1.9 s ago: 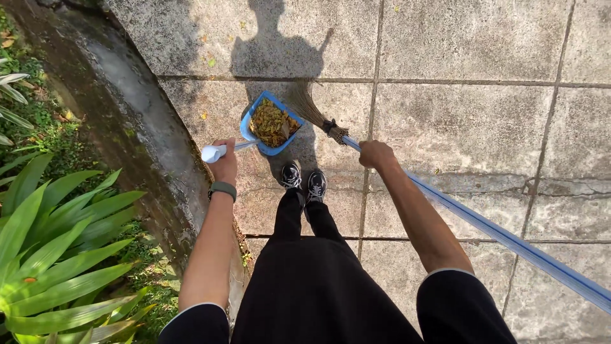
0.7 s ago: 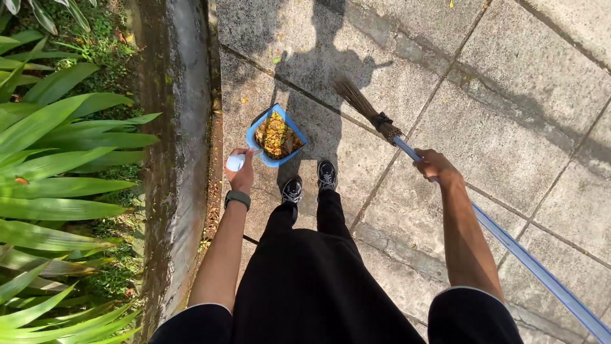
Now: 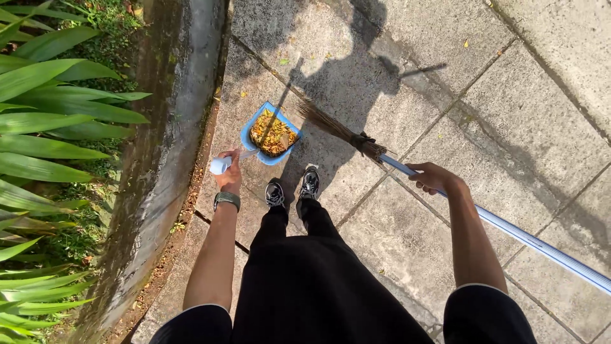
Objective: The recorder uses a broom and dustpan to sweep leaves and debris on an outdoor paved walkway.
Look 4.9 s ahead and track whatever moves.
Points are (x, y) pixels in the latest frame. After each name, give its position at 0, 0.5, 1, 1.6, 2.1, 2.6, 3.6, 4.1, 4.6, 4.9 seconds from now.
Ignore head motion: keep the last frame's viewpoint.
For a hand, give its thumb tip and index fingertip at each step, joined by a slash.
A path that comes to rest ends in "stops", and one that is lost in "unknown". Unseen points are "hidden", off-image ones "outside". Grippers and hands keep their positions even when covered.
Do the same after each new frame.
blue long-handled dustpan: (269, 136) (252, 140) (225, 135) (187, 128) (186, 130) (195, 122) (221, 108) (221, 107) (260, 46) (279, 32)
straw broom with blue handle: (398, 165) (345, 165) (353, 111) (314, 138) (279, 91) (322, 98) (350, 78) (333, 130) (394, 55) (364, 97)
left hand: (238, 152)/(235, 154) (224, 162)/(220, 164) (181, 161)/(183, 161) (178, 140)/(179, 144) (183, 144)/(180, 143) (171, 140)/(175, 139) (206, 124)/(203, 123) (206, 124)/(204, 121) (233, 53)/(225, 51) (261, 36)/(256, 40)
right hand: (409, 176)/(402, 166) (360, 176)/(351, 166) (359, 123)/(359, 119) (328, 146)/(322, 137) (296, 96)/(291, 88) (335, 97)/(327, 90) (358, 95)/(353, 84) (347, 139)/(339, 132) (403, 74)/(400, 66) (377, 108)/(368, 102)

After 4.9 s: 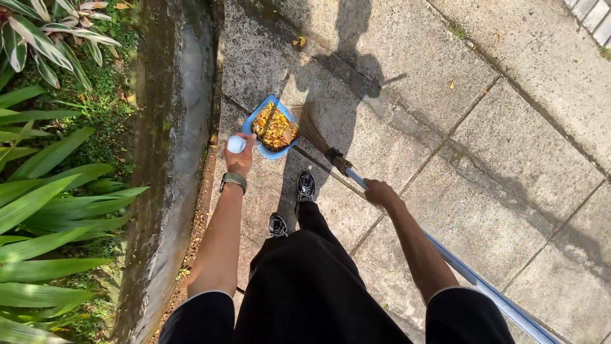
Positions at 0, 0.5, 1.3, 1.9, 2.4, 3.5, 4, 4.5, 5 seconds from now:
blue long-handled dustpan: (271, 129) (270, 115) (240, 31) (246, 9) outside outside outside outside outside
straw broom with blue handle: (357, 179) (399, 127) (343, 90) (407, 10) (381, 42) outside outside outside (430, 7)
left hand: (254, 136)/(250, 139) (231, 110)/(226, 117) (227, 29)/(223, 39) (225, 10)/(222, 21) (236, 6)/(231, 12) outside outside outside outside
right hand: (370, 192)/(362, 181) (409, 142)/(407, 129) (357, 102)/(348, 93) (414, 30)/(411, 27) (395, 54)/(385, 46) outside outside outside (439, 22)/(436, 20)

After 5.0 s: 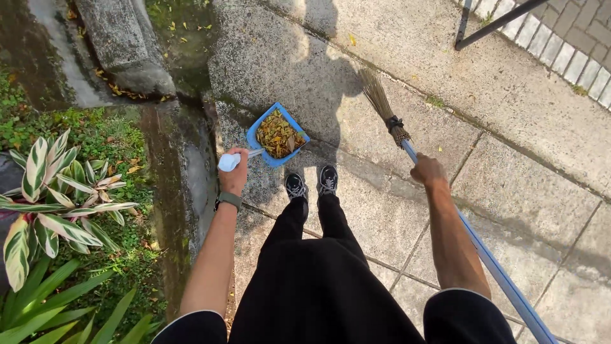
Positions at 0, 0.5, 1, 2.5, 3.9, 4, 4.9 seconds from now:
blue long-handled dustpan: (277, 137) (340, 128) (431, 139) (504, 134) (452, 166) (453, 169) (467, 175)
straw broom with blue handle: (411, 152) (459, 201) (458, 218) (561, 194) (513, 232) (531, 233) (536, 239)
left hand: (245, 150)/(244, 153) (313, 132)/(309, 135) (400, 139)/(395, 140) (479, 136)/(473, 137) (447, 180)/(441, 176) (447, 182)/(441, 179) (442, 189)/(440, 187)
right hand: (421, 168)/(418, 160) (458, 218)/(460, 203) (458, 233)/(453, 228) (565, 210)/(559, 206) (521, 250)/(514, 236) (540, 250)/(531, 235) (540, 255)/(538, 239)

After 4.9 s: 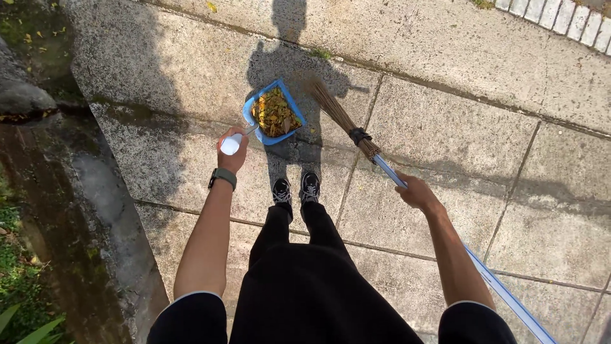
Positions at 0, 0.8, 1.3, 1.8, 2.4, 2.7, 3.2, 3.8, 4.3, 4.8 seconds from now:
blue long-handled dustpan: (273, 115) (265, 158) (251, 154) (214, 145) (140, 126) (130, 122) (165, 76) (196, 19) outside outside
straw broom with blue handle: (390, 172) (378, 212) (346, 187) (322, 130) (259, 97) (273, 101) (345, 39) (335, 66) (328, 23) (286, 29)
left hand: (247, 137)/(244, 135) (238, 174)/(237, 174) (231, 178)/(231, 178) (185, 184)/(182, 184) (122, 154)/(118, 156) (98, 152)/(99, 150) (118, 113)/(117, 110) (162, 29)/(160, 32) (131, 25)/(128, 24) (110, 24)/(104, 21)
right hand: (395, 188)/(394, 171) (386, 229)/(384, 213) (357, 200)/(352, 184) (337, 142)/(331, 129) (279, 105)/(268, 95) (287, 109)/(280, 99) (353, 58)/(348, 45) (346, 78)/(343, 69) (335, 36)/(333, 37) (294, 40)/(293, 32)

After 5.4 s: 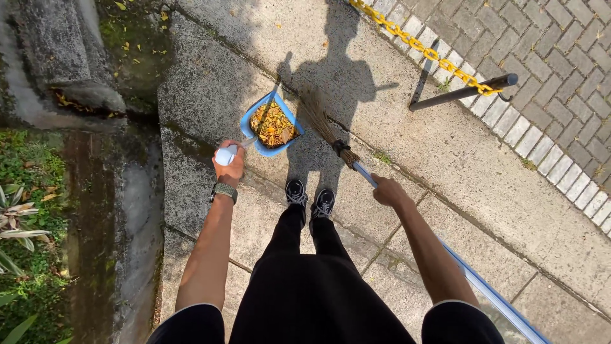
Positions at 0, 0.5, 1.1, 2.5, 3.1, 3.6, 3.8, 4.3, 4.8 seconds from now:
blue long-handled dustpan: (270, 126) (279, 140) (303, 186) (160, 90) (154, 71) (136, 71) (132, 70) (150, 40) (220, 19)
straw broom with blue handle: (365, 174) (404, 192) (376, 246) (316, 86) (297, 27) (258, 72) (271, 68) (342, 72) (334, 98)
left hand: (241, 148)/(239, 146) (244, 160)/(243, 158) (274, 201)/(274, 201) (126, 127)/(124, 127) (118, 111)/(118, 112) (114, 97)/(114, 100) (108, 94)/(110, 97) (120, 64)/(119, 65) (204, 38)/(197, 34)
right hand: (381, 192)/(374, 177) (408, 212)/(409, 195) (386, 267)/(385, 247) (321, 100)/(322, 91) (308, 38)/(307, 26) (275, 78)/(269, 71) (283, 75)/(278, 66) (343, 86)/(349, 74) (339, 109)/(340, 101)

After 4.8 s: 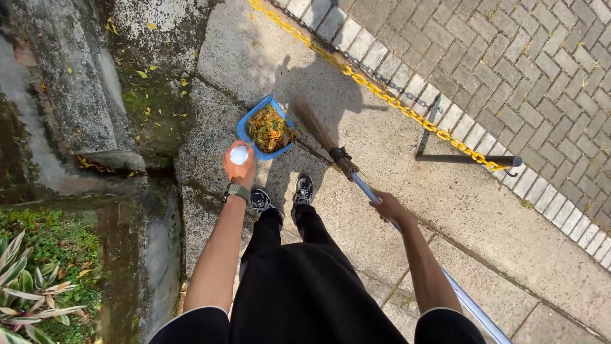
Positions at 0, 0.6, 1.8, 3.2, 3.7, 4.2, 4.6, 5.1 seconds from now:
blue long-handled dustpan: (265, 130) (258, 136) (221, 148) (247, 185) (217, 156) (195, 95) (173, 76) (137, 65)
straw broom with blue handle: (365, 188) (382, 172) (312, 150) (363, 212) (342, 134) (309, 95) (278, 97) (249, 91)
left hand: (251, 148)/(245, 144) (233, 165)/(229, 162) (198, 176)/(197, 177) (225, 213)/(225, 213) (195, 197)/(194, 196) (173, 137)/(173, 137) (148, 121)/(150, 122) (121, 122)/(122, 122)
right hand: (371, 201)/(370, 190) (390, 185)/(389, 171) (328, 159)/(319, 150) (369, 229)/(368, 215) (347, 148)/(348, 135) (318, 107)/(317, 104) (283, 110)/(285, 99) (258, 101)/(257, 92)

